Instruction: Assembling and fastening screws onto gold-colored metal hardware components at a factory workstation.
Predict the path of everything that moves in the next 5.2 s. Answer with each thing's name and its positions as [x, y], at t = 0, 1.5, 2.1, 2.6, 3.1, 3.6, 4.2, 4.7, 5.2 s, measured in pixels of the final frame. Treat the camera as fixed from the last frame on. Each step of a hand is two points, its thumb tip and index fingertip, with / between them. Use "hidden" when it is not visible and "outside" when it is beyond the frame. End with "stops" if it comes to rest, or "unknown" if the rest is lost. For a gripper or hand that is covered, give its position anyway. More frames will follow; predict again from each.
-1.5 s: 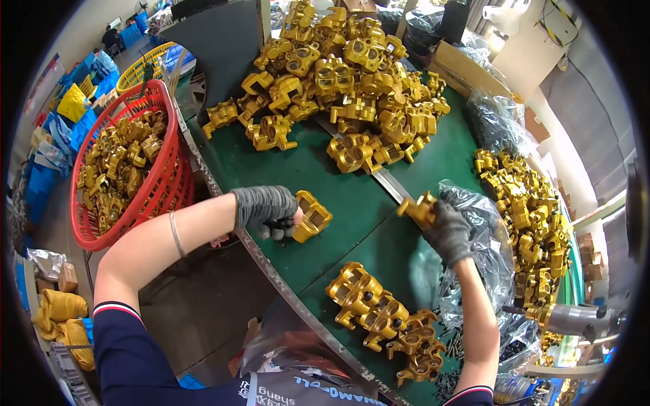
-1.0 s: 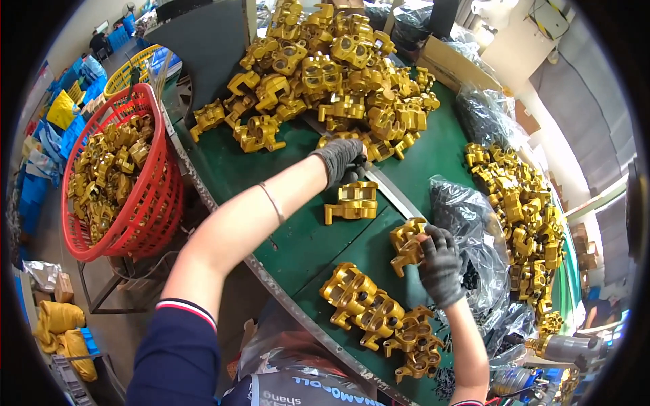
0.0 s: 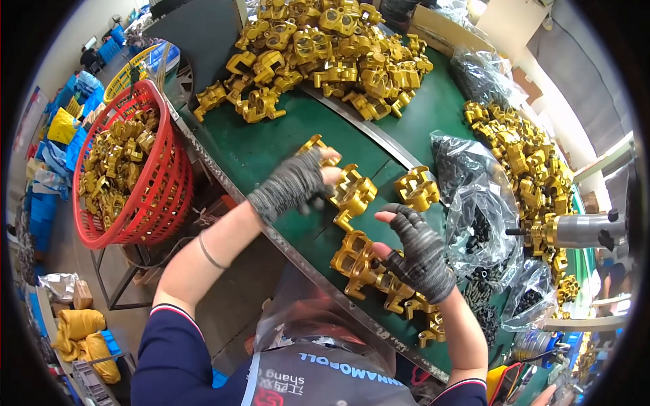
gold caliper body: [351, 193] [351, 193] [351, 193] [351, 193] [351, 193] [351, 193] [351, 193] [349, 186] [369, 190]
gold caliper body: [417, 189] [417, 189] [422, 188] [420, 205] [428, 215] stops
black rubber boot: hidden hidden hidden hidden hidden hidden [392, 235] [382, 195] [389, 187]
left hand: [336, 177]/[339, 169] [417, 258]/[410, 263] [419, 207]/[410, 208] [420, 224]/[410, 223] [434, 214]/[428, 221] [422, 226]/[409, 244] [390, 238]/[383, 235] [356, 209]/[346, 201] [370, 210]/[360, 203]
right hand: [375, 247]/[379, 216] [420, 267]/[423, 259] [437, 205]/[440, 204] [432, 218]/[438, 214] [429, 233]/[440, 222] [410, 247]/[416, 227] [398, 238]/[394, 229] [386, 198]/[390, 196] [383, 190]/[388, 184]

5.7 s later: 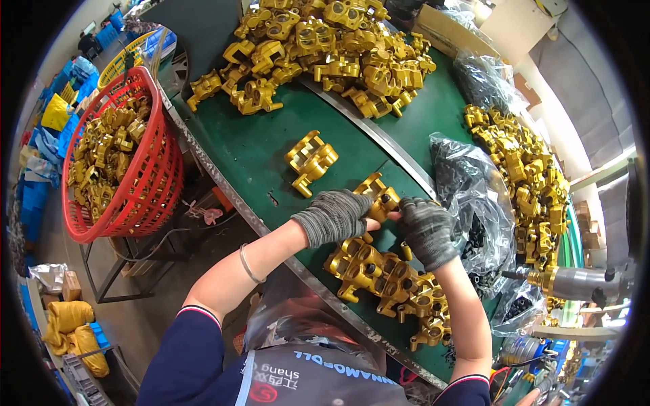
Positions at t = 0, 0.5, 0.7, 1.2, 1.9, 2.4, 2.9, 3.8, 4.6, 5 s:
gold caliper body: [377, 198] [372, 193] [396, 228] stops
gold caliper body: [312, 159] [312, 159] [312, 159] [312, 159] [326, 165] [319, 174] [325, 178] [339, 218] [348, 237] [348, 237]
gold caliper body: [255, 96] [255, 96] [255, 96] [255, 96] [255, 96] [255, 96] [255, 96] [255, 96] [293, 144] [290, 144]
gold caliper body: hidden hidden hidden hidden hidden hidden hidden [372, 100] [372, 99] [371, 157]
left hand: [376, 216]/[367, 202] [355, 171]/[373, 186] [353, 169]/[368, 181] [364, 218]/[358, 228] [329, 185]/[313, 173] [338, 201]/[317, 190] [334, 206]/[315, 192] [300, 118]/[291, 109] [290, 171]/[279, 152] [284, 173]/[275, 154]
right hand: [397, 215]/[405, 210] [360, 217]/[372, 199] [358, 214]/[369, 195] [363, 233]/[363, 221] [346, 170]/[352, 167] [334, 170]/[340, 166] [339, 182]/[350, 180] [347, 215]/[349, 195] [391, 108]/[387, 96] [389, 185]/[381, 168]

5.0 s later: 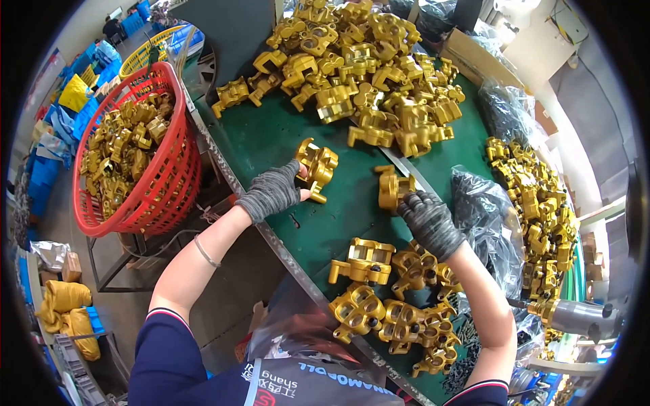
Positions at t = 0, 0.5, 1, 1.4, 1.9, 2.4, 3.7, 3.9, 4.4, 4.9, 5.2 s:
gold caliper body: [315, 166] [308, 171] [308, 171] [308, 171] [308, 171] [308, 171] [308, 171] [308, 171] [308, 171] [344, 204] [349, 214]
gold caliper body: [396, 190] [389, 206] [400, 213] [400, 213] [398, 207] [398, 200] stops
black rubber boot: hidden hidden [385, 233] [390, 270] [423, 227] hidden hidden hidden hidden hidden hidden
left hand: [306, 195]/[299, 174] [324, 168]/[335, 180] [376, 193]/[392, 217] [391, 261]/[386, 270] [399, 235]/[390, 215] [403, 222]/[382, 204] [397, 236]/[390, 232] [390, 244]/[382, 248] [341, 205]/[335, 189] [349, 225]/[344, 188] [353, 237]/[354, 200]
right hand: [408, 216]/[402, 199] [396, 217]/[393, 195] [378, 244]/[385, 226] [390, 274]/[396, 264] [420, 235]/[424, 232] [409, 210]/[415, 203] [391, 244]/[397, 228] [383, 251]/[388, 242] [371, 225]/[374, 218] [360, 208]/[364, 199] [361, 213]/[365, 203]

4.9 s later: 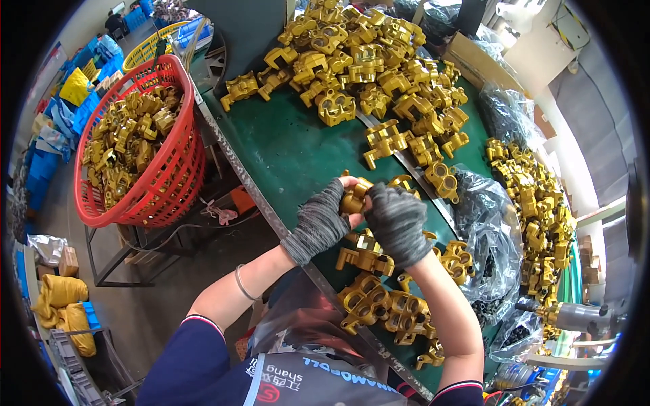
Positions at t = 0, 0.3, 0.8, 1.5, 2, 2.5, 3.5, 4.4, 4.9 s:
gold caliper body: [354, 195] [360, 204] [346, 178] [338, 176] stops
gold caliper body: [404, 315] [404, 315] [404, 315] [396, 290] [368, 242] stops
gold caliper body: [429, 319] [429, 319] [429, 319] [425, 298] [405, 259] stops
gold caliper body: [432, 352] [432, 352] [432, 352] [420, 338] [409, 302] [419, 331] [442, 310] [441, 310] [428, 310]
silver pneumatic screwdriver: [579, 319] [579, 319] [579, 319] [579, 319] [579, 319] [579, 319] [579, 319] [543, 327] [562, 314]
left hand: [357, 217]/[353, 181] [361, 228]/[363, 192] [342, 206]/[353, 174] [387, 317]/[404, 312] [372, 317]/[389, 295] [394, 333]/[408, 320] [436, 314]/[444, 310] [434, 311]/[447, 311] [422, 318]/[429, 315]
right hand: [368, 201]/[372, 191] [369, 205]/[373, 196] [412, 227]/[420, 224] [408, 337]/[436, 318] [453, 325]/[462, 317] [470, 330]/[473, 326] [453, 323]/[463, 322] [554, 343]/[556, 304] [528, 340]/[541, 307]

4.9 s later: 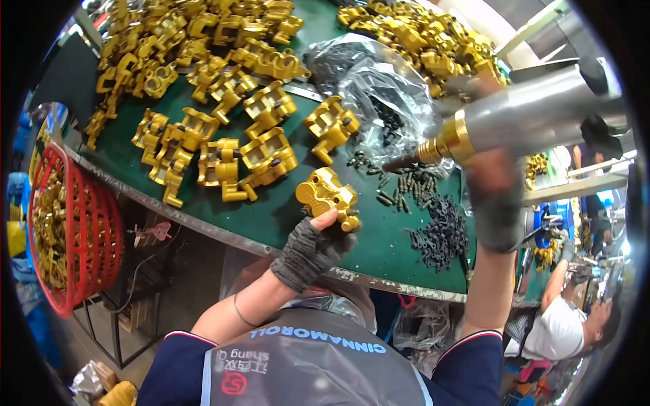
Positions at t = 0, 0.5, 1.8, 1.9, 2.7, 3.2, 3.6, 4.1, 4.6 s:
gold caliper body: [327, 197] [330, 200] [328, 199] [326, 199] [334, 228] [337, 227] [341, 224] [343, 216] [398, 50]
left hand: [330, 209]/[344, 202] [339, 218]/[345, 209] [348, 221]/[351, 217] [345, 220]/[348, 216] [326, 226]/[320, 192] [334, 225]/[330, 192] [337, 230]/[336, 195] [336, 227]/[338, 193] [311, 195]/[301, 163]
right hand: [476, 164]/[468, 113] [424, 239]/[427, 233] [360, 221]/[362, 213] [359, 227]/[362, 216] [425, 181]/[428, 173] [359, 215]/[360, 198] [353, 207]/[356, 199] [361, 204]/[363, 187] [416, 42]/[390, 41]

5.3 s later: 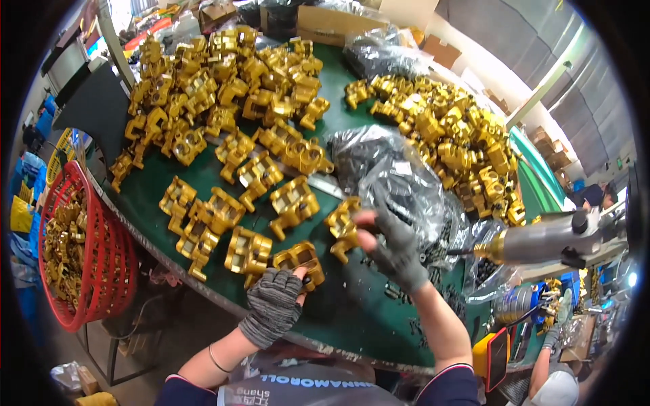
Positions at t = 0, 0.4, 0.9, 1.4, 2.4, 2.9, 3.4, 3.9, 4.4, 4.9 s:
gold caliper body: [299, 266] [322, 294] [321, 279] [330, 279] [340, 278] [331, 278] [328, 284] stops
silver pneumatic screwdriver: [540, 242] [540, 242] [540, 242] [540, 242] [469, 265] [519, 260] [533, 235] stops
small dark screw: hidden hidden [393, 276] [344, 298] [350, 296] [353, 296] [351, 304] [351, 305] [354, 306] hidden
left hand: [300, 295]/[304, 270] [299, 311]/[313, 292] [327, 301]/[337, 290] [330, 296]/[346, 286] [332, 294]/[354, 285] [328, 296]/[345, 286] [335, 303]/[341, 296] [343, 301]/[344, 298] stops
right hand: [367, 228]/[366, 215] [427, 280]/[427, 273] [395, 286]/[397, 280] [352, 299]/[355, 296] [500, 294]/[471, 221] [520, 296]/[496, 200] [402, 326]/[405, 317] [372, 310]/[366, 303] [361, 307]/[363, 296] [354, 312]/[354, 300]

